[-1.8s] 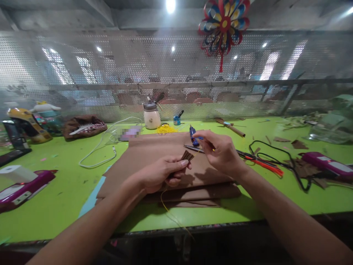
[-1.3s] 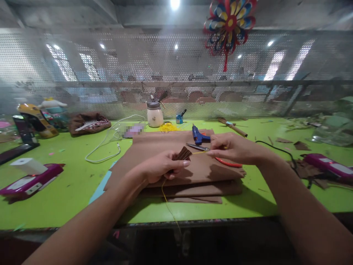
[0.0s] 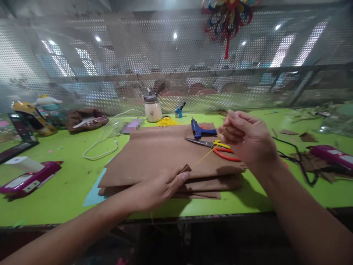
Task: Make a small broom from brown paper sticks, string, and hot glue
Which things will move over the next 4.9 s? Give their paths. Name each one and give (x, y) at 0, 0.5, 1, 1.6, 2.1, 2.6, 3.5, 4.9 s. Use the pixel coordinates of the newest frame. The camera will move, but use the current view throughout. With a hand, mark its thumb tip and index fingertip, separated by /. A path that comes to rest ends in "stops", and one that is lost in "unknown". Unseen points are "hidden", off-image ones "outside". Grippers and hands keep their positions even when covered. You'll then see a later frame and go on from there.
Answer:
folded brown paper stick bundle: (183, 172) (175, 167) (165, 160) (163, 143) (166, 143) (175, 146) (175, 145) (174, 150)
long yellow string: (203, 158) (200, 155) (149, 195) (161, 181) (158, 180) (164, 182) stops
left hand: (191, 177)/(196, 177) (183, 171)/(172, 187) (179, 164)/(176, 167) (175, 143)/(182, 139) (177, 145)/(178, 150) (180, 144)/(186, 149) (184, 149)/(182, 157) (180, 145)/(186, 144)
right hand: (232, 113)/(231, 127) (256, 101)/(260, 110) (246, 112)/(251, 118) (299, 93)/(292, 93) (173, 137)/(173, 138) (182, 137)/(180, 134) (182, 141)/(177, 136) (184, 140)/(179, 132)

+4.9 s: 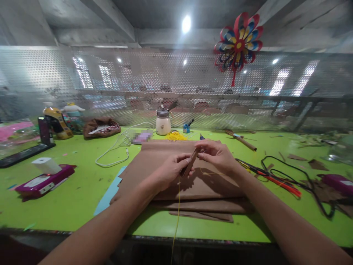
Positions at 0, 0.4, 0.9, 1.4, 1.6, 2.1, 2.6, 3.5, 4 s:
folded brown paper stick bundle: (189, 163) (188, 163) (190, 158) (192, 160) (191, 159) (191, 158) (189, 162) (191, 163) (179, 146)
long yellow string: (179, 195) (179, 195) (178, 196) (178, 197) (177, 198) (176, 201) (174, 201) (181, 191) (175, 179)
left hand: (196, 160)/(199, 159) (194, 163)/(199, 158) (194, 159)/(197, 154) (196, 161)/(199, 158) (196, 163)/(198, 158) (191, 161)/(196, 158) (192, 166)/(196, 162) (201, 169)/(201, 168) (186, 148)/(185, 150)
right hand: (199, 155)/(194, 147) (199, 154)/(194, 148) (193, 158)/(195, 141) (195, 162)/(192, 146) (195, 161)/(192, 148) (196, 158)/(193, 140) (199, 159)/(191, 151) (200, 157)/(189, 145) (184, 163)/(181, 154)

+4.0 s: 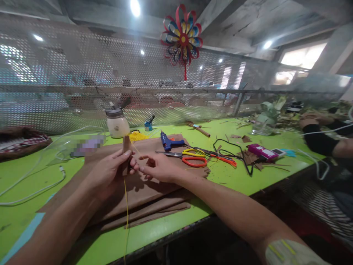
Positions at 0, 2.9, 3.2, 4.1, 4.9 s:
folded brown paper stick bundle: (126, 155) (132, 171) (133, 172) (129, 174) (124, 171)
long yellow string: (126, 193) (129, 209) (137, 210) (128, 201) (126, 205)
left hand: (135, 155)/(135, 157) (136, 166)/(136, 166) (138, 167)/(137, 167) (136, 169)/(134, 170) (127, 165)/(129, 166)

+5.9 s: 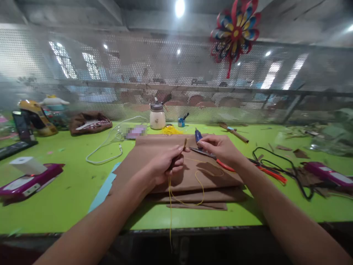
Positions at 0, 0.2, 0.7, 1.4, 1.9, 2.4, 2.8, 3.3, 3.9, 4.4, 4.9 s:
folded brown paper stick bundle: (178, 154) (181, 153) (185, 155) (186, 155) (184, 155) (183, 156) (184, 156) (180, 153) (172, 146) (176, 150) (176, 150)
long yellow string: (170, 188) (169, 186) (169, 190) (171, 188) (171, 189) (171, 188) (171, 188) (170, 186) (167, 179) (168, 184) (169, 184)
left hand: (183, 146)/(189, 150) (187, 147)/(193, 154) (197, 158)/(196, 160) (192, 156)/(193, 161) (192, 155)/(193, 159) (189, 158)/(194, 157) (192, 157)/(195, 158) (187, 152)/(190, 154) (178, 143)/(182, 145) (180, 152)/(180, 152) (181, 154)/(179, 154)
right hand: (200, 144)/(199, 146) (203, 143)/(197, 131) (205, 148)/(199, 144) (202, 154)/(204, 160) (199, 153)/(200, 158) (197, 156)/(199, 160) (197, 159)/(199, 163) (201, 159)/(203, 165) (203, 158)/(205, 162) (208, 142)/(206, 140) (205, 145)/(201, 136)

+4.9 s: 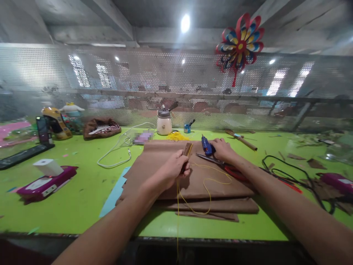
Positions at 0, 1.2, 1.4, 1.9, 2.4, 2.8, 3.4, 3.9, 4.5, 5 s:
folded brown paper stick bundle: (185, 156) (199, 136) (201, 135) (189, 147) (191, 152) (190, 153) (175, 145) (196, 158) (189, 148) (189, 148)
long yellow string: (179, 190) (188, 166) (173, 166) (199, 183) (188, 149) (188, 148) (173, 187) (176, 199) (176, 190) (178, 192)
left hand: (190, 160)/(188, 159) (159, 124)/(162, 130) unknown
right hand: (212, 152)/(208, 143) (207, 141)/(207, 150) (208, 139)/(206, 147) (193, 153)/(193, 162) (190, 157)/(190, 166) (187, 160)/(186, 166) (194, 232)/(206, 235) (207, 153)/(198, 139) (196, 157)/(196, 165) (190, 166)/(189, 175)

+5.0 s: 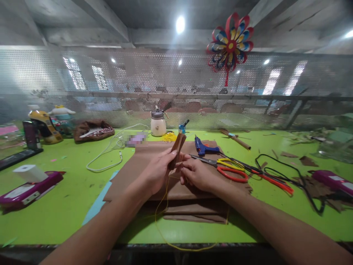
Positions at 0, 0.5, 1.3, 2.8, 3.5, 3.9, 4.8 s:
folded brown paper stick bundle: (176, 151) (171, 154) (172, 163) (178, 165) (176, 163) stops
long yellow string: (165, 197) (166, 193) (169, 195) (174, 194) stops
left hand: (180, 153)/(187, 152) (175, 154)/(178, 155) (174, 162)/(178, 163) (180, 166)/(185, 164) stops

